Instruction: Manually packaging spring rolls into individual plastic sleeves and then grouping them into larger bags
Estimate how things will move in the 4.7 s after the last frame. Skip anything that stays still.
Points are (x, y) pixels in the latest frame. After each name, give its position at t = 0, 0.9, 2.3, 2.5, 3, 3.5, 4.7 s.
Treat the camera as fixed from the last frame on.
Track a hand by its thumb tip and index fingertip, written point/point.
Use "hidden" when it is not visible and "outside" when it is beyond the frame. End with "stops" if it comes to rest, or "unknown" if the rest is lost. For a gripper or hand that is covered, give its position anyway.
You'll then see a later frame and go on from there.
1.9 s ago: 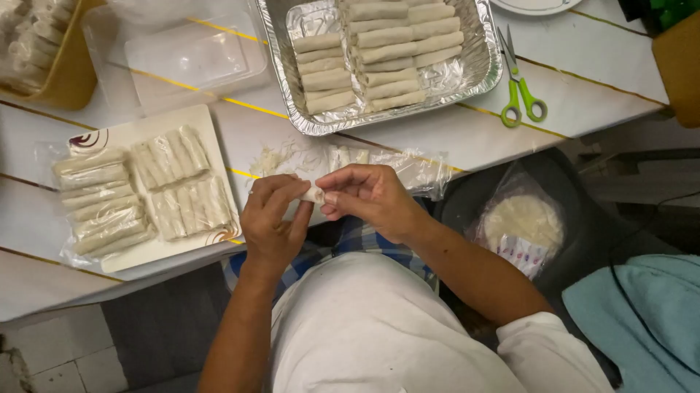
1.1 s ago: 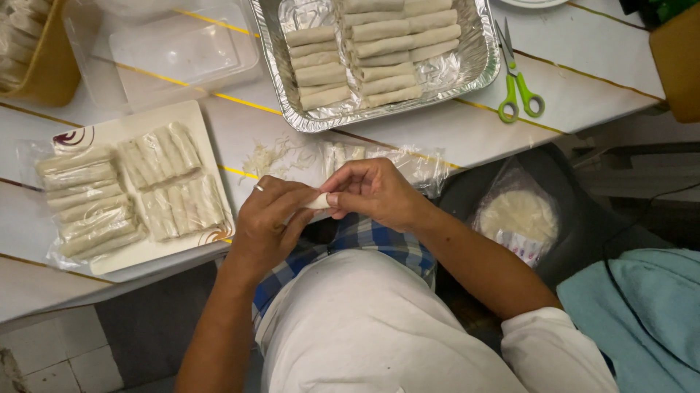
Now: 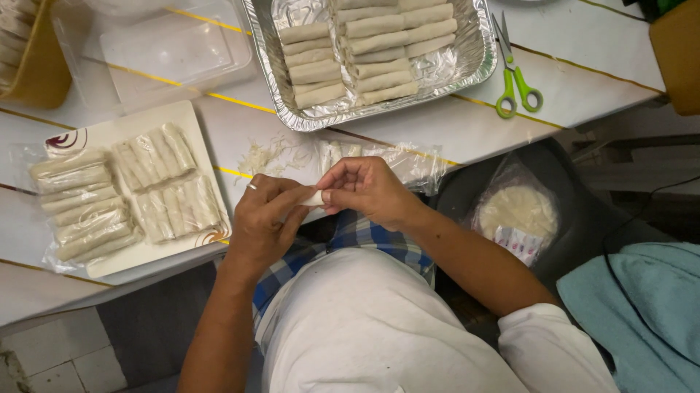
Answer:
spring roll: (312, 198) (309, 195) (304, 198) (305, 199) (303, 202) (299, 206) (278, 173)
left hand: (307, 202)/(314, 191) (303, 199)/(311, 186) (307, 204)/(308, 187) (307, 204)/(310, 189) (305, 205)/(313, 192) (299, 209)/(308, 198) (274, 164)/(269, 164)
right hand: (320, 198)/(320, 186) (317, 193)/(317, 182) (317, 205)/(319, 181) (316, 200)/(316, 188) (317, 200)/(315, 198) (316, 215)/(317, 188) (361, 189)/(360, 159)

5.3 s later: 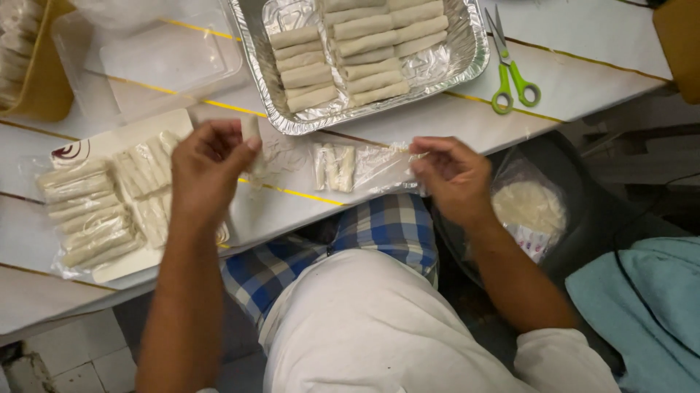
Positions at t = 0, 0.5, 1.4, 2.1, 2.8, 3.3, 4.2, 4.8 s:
spring roll: (253, 142) (303, 36) (306, 32) (335, 173) (340, 166) (341, 166) (319, 181) (319, 206)
left hand: (260, 140)/(246, 130) (277, 44)/(294, 34) (281, 42)/(297, 31) (335, 175)/(327, 163) (341, 163)/(331, 154) (345, 164)/(332, 154) (314, 173)/(311, 172) (309, 198)/(308, 199)
right hand: (409, 163)/(415, 139) (443, 116)/(448, 103) (439, 114)/(445, 101) (434, 125)/(443, 111) (433, 136)/(444, 116) (433, 136)/(444, 116) (390, 222)/(398, 187) (339, 230)/(337, 208)

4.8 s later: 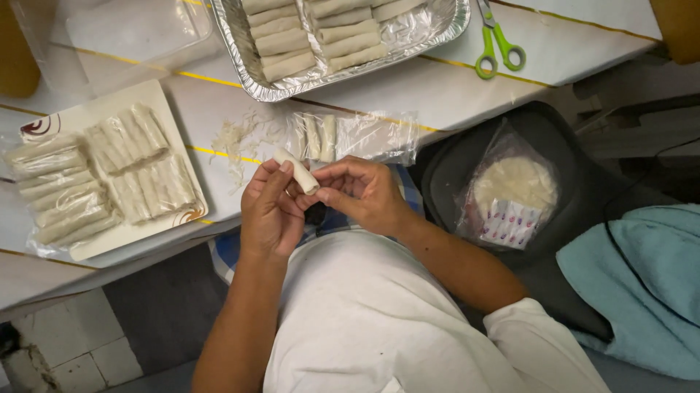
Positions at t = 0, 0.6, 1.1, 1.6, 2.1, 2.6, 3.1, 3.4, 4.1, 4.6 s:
spring roll: (296, 171) (295, 177) (296, 187) (295, 188) (298, 189) (302, 189) (309, 192) (313, 194) (316, 196) (309, 191)
left hand: (286, 164)/(286, 166) (296, 178)/(280, 170) (306, 190)/(298, 175) (304, 186)/(298, 177) (304, 185)/(299, 180) (310, 187)/(302, 178) (320, 195)/(312, 183) (327, 199)/(317, 184) (329, 201)/(318, 188) (319, 194)/(310, 183)
right hand: (316, 194)/(313, 173) (318, 198)/(316, 177) (322, 202)/(322, 187) (322, 197)/(317, 183) (324, 200)/(322, 177) (322, 196)/(322, 175) (339, 192)/(331, 175) (341, 196)/(334, 181) (341, 200)/(336, 187) (342, 213)/(336, 172)

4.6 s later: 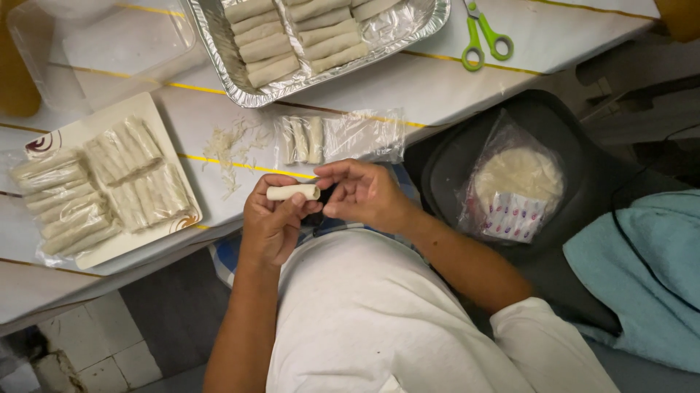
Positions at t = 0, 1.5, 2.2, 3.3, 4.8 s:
spring roll: (293, 192) (296, 199) (268, 178) (309, 140) (283, 145)
left hand: (303, 195)/(294, 185) (304, 206)/(295, 186) (281, 181)/(272, 168) (320, 145)/(302, 135) (296, 148)/(277, 141)
right hand: (326, 213)/(319, 172) (313, 194)/(303, 185) (316, 213)/(308, 186) (356, 169)/(354, 161) (480, 63)/(493, 51)

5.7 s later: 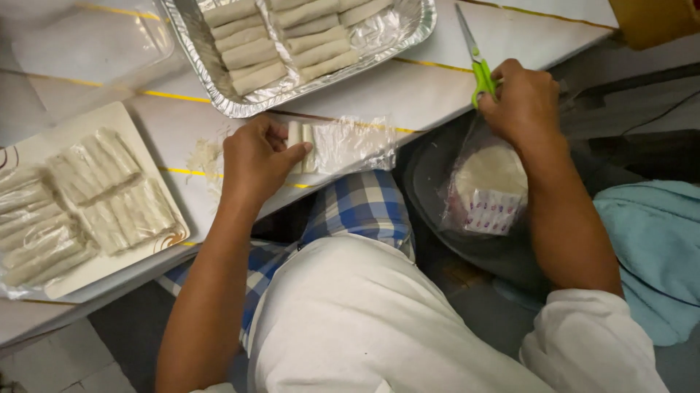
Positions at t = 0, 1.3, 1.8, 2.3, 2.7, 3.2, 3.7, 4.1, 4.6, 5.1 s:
spring roll: (294, 146) (164, 197) (175, 191) (183, 191) (184, 192) (183, 191) (185, 190) (188, 191) (197, 188) (196, 186)
green-handled scissors: (478, 61) (232, 214) (233, 216) (239, 215) (238, 214) (237, 212) (248, 206) (247, 204) (253, 204) (251, 209)
left hand: (307, 147)/(285, 143) (160, 199)/(164, 189) (172, 190)/(174, 180) (180, 189)/(180, 181) (182, 189)/(182, 184) (179, 185)/(181, 186) (177, 183)/(181, 184) (180, 183)/(185, 182) (199, 185)/(197, 179) (196, 180)/(198, 176)
right hand: (482, 96)/(497, 76) (244, 264)/(235, 225) (251, 266)/(237, 231) (248, 265)/(238, 226) (247, 262)/(238, 228) (248, 256)/(239, 227) (255, 251)/(245, 222) (258, 251)/(247, 223) stops

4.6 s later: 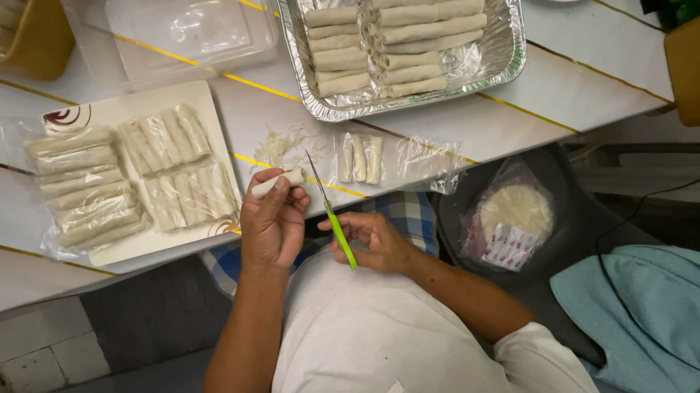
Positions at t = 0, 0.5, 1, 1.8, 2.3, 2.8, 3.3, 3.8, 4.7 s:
left hand: (282, 181)/(279, 175) (282, 176)/(282, 172) (282, 175)/(282, 174) (278, 172)/(277, 176) (273, 170)/(272, 179) (274, 166)/(277, 181) (277, 169)/(279, 185) (277, 169)/(280, 187) (283, 170)/(280, 184)

